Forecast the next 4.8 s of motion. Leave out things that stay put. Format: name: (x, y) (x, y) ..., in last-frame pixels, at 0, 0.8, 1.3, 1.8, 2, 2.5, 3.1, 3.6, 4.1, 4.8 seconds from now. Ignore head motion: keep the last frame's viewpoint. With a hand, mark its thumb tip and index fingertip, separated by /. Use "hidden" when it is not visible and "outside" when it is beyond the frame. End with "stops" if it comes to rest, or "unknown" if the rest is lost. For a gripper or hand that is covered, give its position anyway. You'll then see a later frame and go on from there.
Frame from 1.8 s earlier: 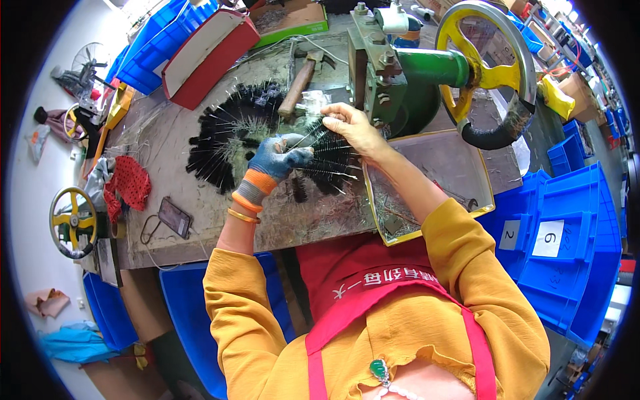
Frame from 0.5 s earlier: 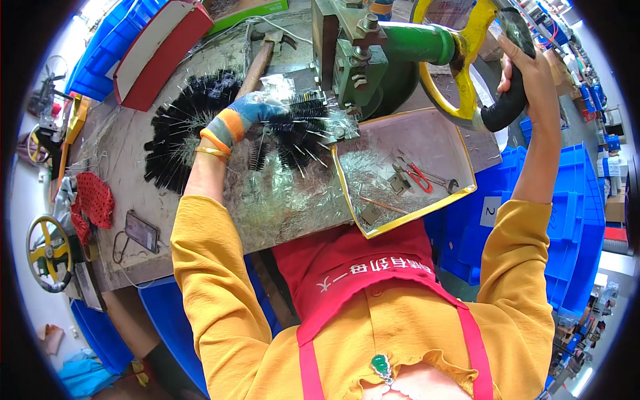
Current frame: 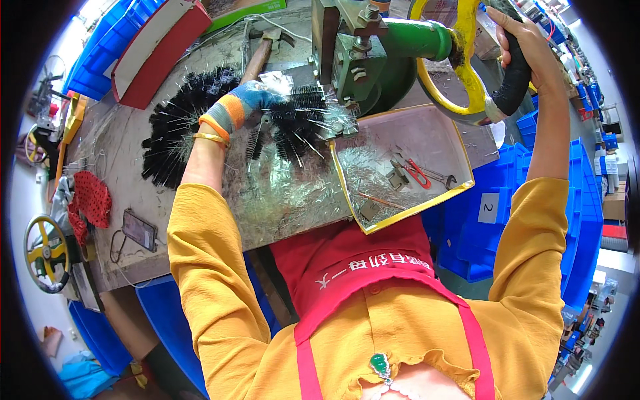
bunch of black wire-stem brushes: (295, 117) (297, 109) (292, 110) (301, 105) (301, 105) (306, 107) (305, 103) (302, 102) (299, 100) (298, 109)
left hand: (282, 98)/(283, 103) (279, 91)/(283, 92) (270, 96)/(273, 97) (284, 91)/(289, 87) (284, 95)/(290, 91) (286, 93)/(288, 87) (286, 93)/(283, 85) (286, 89)/(287, 80) (272, 85)/(282, 82) (281, 100)/(280, 97)
right hand: (493, 10)/(497, 29) (503, 43)/(503, 50) (496, 59)/(495, 69) (504, 54)/(504, 58) (499, 37)/(504, 50) (495, 84)/(498, 87) (499, 31)/(502, 43) (497, 20)/(500, 31) (491, 68)/(492, 72) (491, 73)/(496, 76)

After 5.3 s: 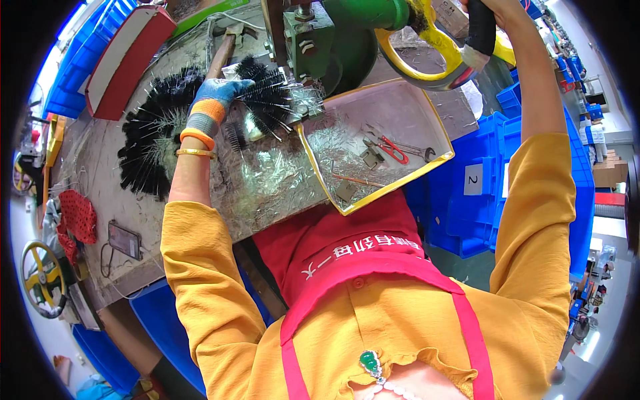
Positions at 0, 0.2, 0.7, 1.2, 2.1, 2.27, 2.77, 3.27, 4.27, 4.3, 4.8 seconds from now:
bunch of black wire-stem brushes: (262, 92) (261, 92) (256, 91) (251, 90) (257, 87) (260, 86) (261, 95) (254, 87) (252, 85) stops
left hand: (246, 78)/(238, 83) (252, 77)/(242, 85) (235, 87)/(236, 86) (234, 85)/(234, 84) (250, 89)/(248, 87) (250, 84)/(245, 82) (248, 94)/(245, 78) (247, 84)/(239, 76) (246, 84)/(245, 82) (245, 84)/(244, 82) (238, 84)/(240, 79)
right hand: outside outside/(465, 6) (465, 7)/(467, 22) (453, 36)/(453, 45) outside (464, 4)/(467, 13) (462, 18)/(464, 26) outside outside/(462, 1) outside (456, 52)/(455, 54)

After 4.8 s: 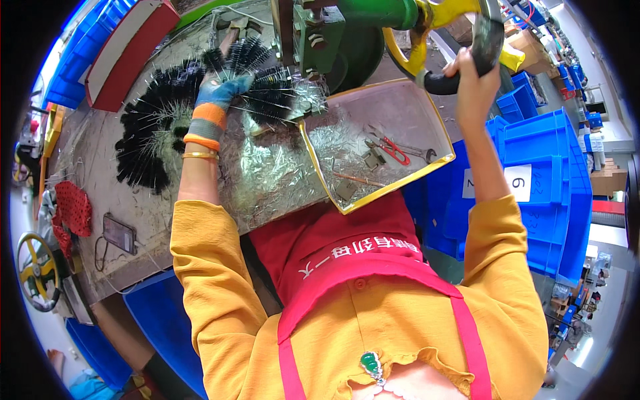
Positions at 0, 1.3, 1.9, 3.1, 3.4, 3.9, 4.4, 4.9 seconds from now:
left hand: (240, 79)/(242, 75) (244, 75)/(242, 74) (237, 78)/(232, 75) (240, 89)/(239, 87) (236, 95)/(232, 86) (246, 87)/(242, 80) (246, 82)/(242, 83) (250, 88)/(243, 92)
right hand: (461, 54)/(460, 57) (459, 41)/(463, 42) outside/(472, 11) outside/(470, 6) (470, 2)/(473, 15) (459, 55)/(457, 59) outside/(472, 8) (466, 33)/(465, 41)

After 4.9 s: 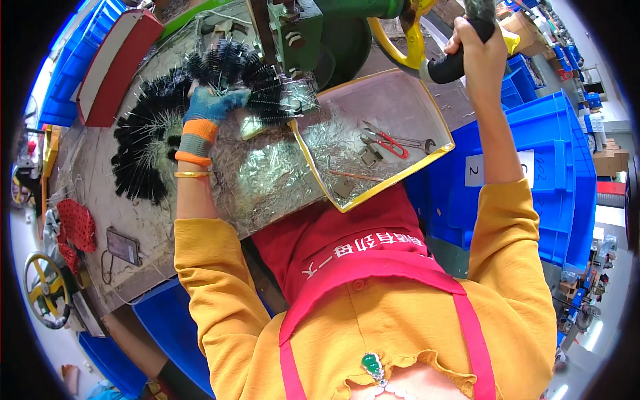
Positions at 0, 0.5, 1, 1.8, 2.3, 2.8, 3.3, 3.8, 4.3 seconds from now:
bunch of black wire-stem brushes: (238, 78) (228, 77) (233, 73) (223, 74) (220, 72) (218, 73) (215, 68) (218, 65) (209, 67)
left hand: (240, 89)/(234, 94) (227, 87)/(227, 84) (233, 87)/(234, 87) (231, 85)/(231, 82) (235, 81)/(234, 82) (231, 77)/(229, 81) (232, 73)/(232, 71) (239, 69)/(238, 72) (226, 70)/(229, 70)
right hand: (460, 18)/(460, 26) outside (451, 41)/(455, 42) (454, 34)/(456, 36) (462, 6)/(462, 13) (455, 17)/(459, 25) (462, 8)/(461, 13) outside/(466, 6) (459, 9)/(459, 11)

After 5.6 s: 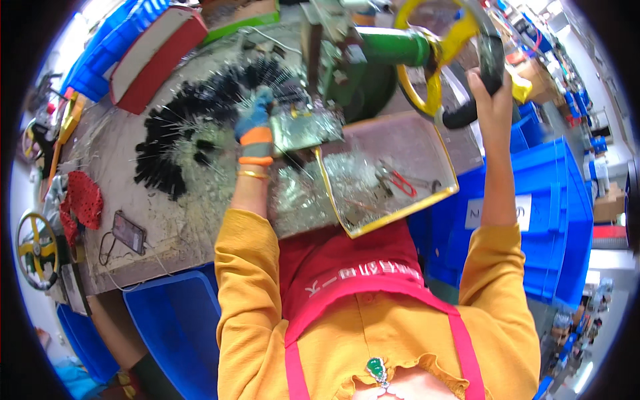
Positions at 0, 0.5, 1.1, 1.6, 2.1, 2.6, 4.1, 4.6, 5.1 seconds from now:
bunch of black wire-stem brushes: (252, 84) (252, 85) (204, 116) (205, 333) hidden hidden (203, 334) stops
bunch of black wire-stem brushes: (160, 172) (160, 172) (160, 172) (160, 172) (150, 165) (165, 163) (227, 169) (244, 178) (242, 174)
single black wire-stem brush: (294, 160) hidden hidden (279, 188) (215, 146) hidden hidden hidden hidden
left hand: (267, 93)/(265, 99) (268, 87)/(275, 96) (236, 116)/(226, 109) (203, 330)/(206, 323) (190, 173)/(161, 153) (191, 180)/(185, 173) (234, 157)/(226, 140) (254, 145)/(242, 127) (248, 143)/(243, 127)
right hand: (472, 77)/(482, 70) (311, 185)/(294, 176) (311, 208)/(294, 205) (278, 199)/(275, 183) (208, 159)/(214, 140) (182, 159)/(182, 138) (233, 172)/(230, 141) (209, 175)/(201, 147) (196, 137)/(205, 122)

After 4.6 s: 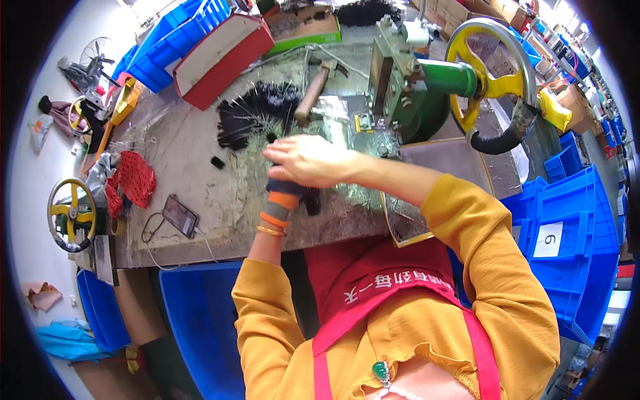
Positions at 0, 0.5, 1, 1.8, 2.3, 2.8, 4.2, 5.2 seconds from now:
bunch of black wire-stem brushes: (303, 185) (302, 181) (303, 186) (252, 187) (283, 192) (292, 201) (303, 176) (320, 144)
left hand: (313, 156)/(303, 139) (307, 155)/(303, 139) (292, 154)/(288, 138) (238, 160)/(229, 148) (283, 170)/(280, 161) (322, 183)/(305, 168) (268, 171)/(277, 161) (307, 139)/(307, 136)
right hand: (274, 176)/(268, 151) (265, 141)/(272, 130) (278, 173)/(265, 147) (308, 183)/(309, 171) (305, 189)/(292, 167) (300, 220)/(275, 185) (298, 154)/(305, 155) (318, 169)/(316, 131)

